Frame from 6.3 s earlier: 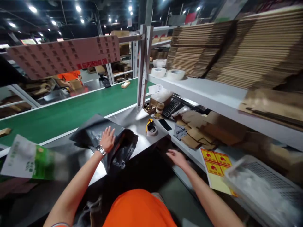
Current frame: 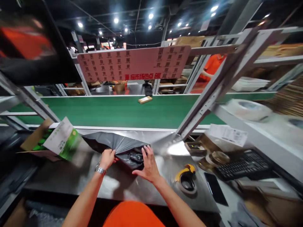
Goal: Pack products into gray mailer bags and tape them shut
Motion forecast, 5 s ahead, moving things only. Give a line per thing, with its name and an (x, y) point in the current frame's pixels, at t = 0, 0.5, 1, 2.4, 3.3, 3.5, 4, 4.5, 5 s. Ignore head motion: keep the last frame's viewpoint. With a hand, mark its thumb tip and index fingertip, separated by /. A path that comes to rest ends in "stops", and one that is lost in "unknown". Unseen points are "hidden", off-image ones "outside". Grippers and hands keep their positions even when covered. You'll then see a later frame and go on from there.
gray mailer bag with box inside: (121, 150) (127, 145) (124, 145) (120, 156) (120, 156) (120, 155) (123, 160) stops
left hand: (117, 150)/(113, 155) (123, 139)/(122, 144) (106, 138)/(103, 127) (104, 148)/(104, 142) (109, 150)/(113, 140) (108, 151)/(114, 145) (113, 153)/(121, 149) (124, 165)/(123, 150) (123, 157)/(121, 150)
right hand: (132, 169)/(139, 148) (135, 146)/(133, 139) (137, 145)/(135, 141) (129, 151)/(130, 151) (127, 151)/(127, 150) (127, 153)/(126, 152) (127, 160)/(128, 160) (125, 161)/(127, 160) (130, 170)/(131, 154)

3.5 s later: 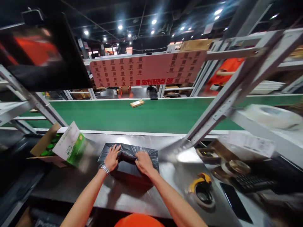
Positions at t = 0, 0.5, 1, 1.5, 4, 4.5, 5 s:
gray mailer bag with box inside: (129, 163) (133, 168) (133, 169) (134, 169) hidden hidden (126, 169)
yellow tape dispenser: (202, 190) (202, 190) (202, 190) (202, 190) (121, 144) (128, 150) (126, 150)
left hand: (117, 157)/(122, 151) (122, 160)/(130, 156) (133, 173)/(131, 157) (132, 165)/(129, 157) unknown
right hand: (137, 160)/(136, 160) (137, 169)/(138, 168) (135, 169)/(137, 168) (141, 180)/(142, 162) (118, 147)/(121, 137) (122, 149)/(125, 145) (121, 150)/(122, 144)

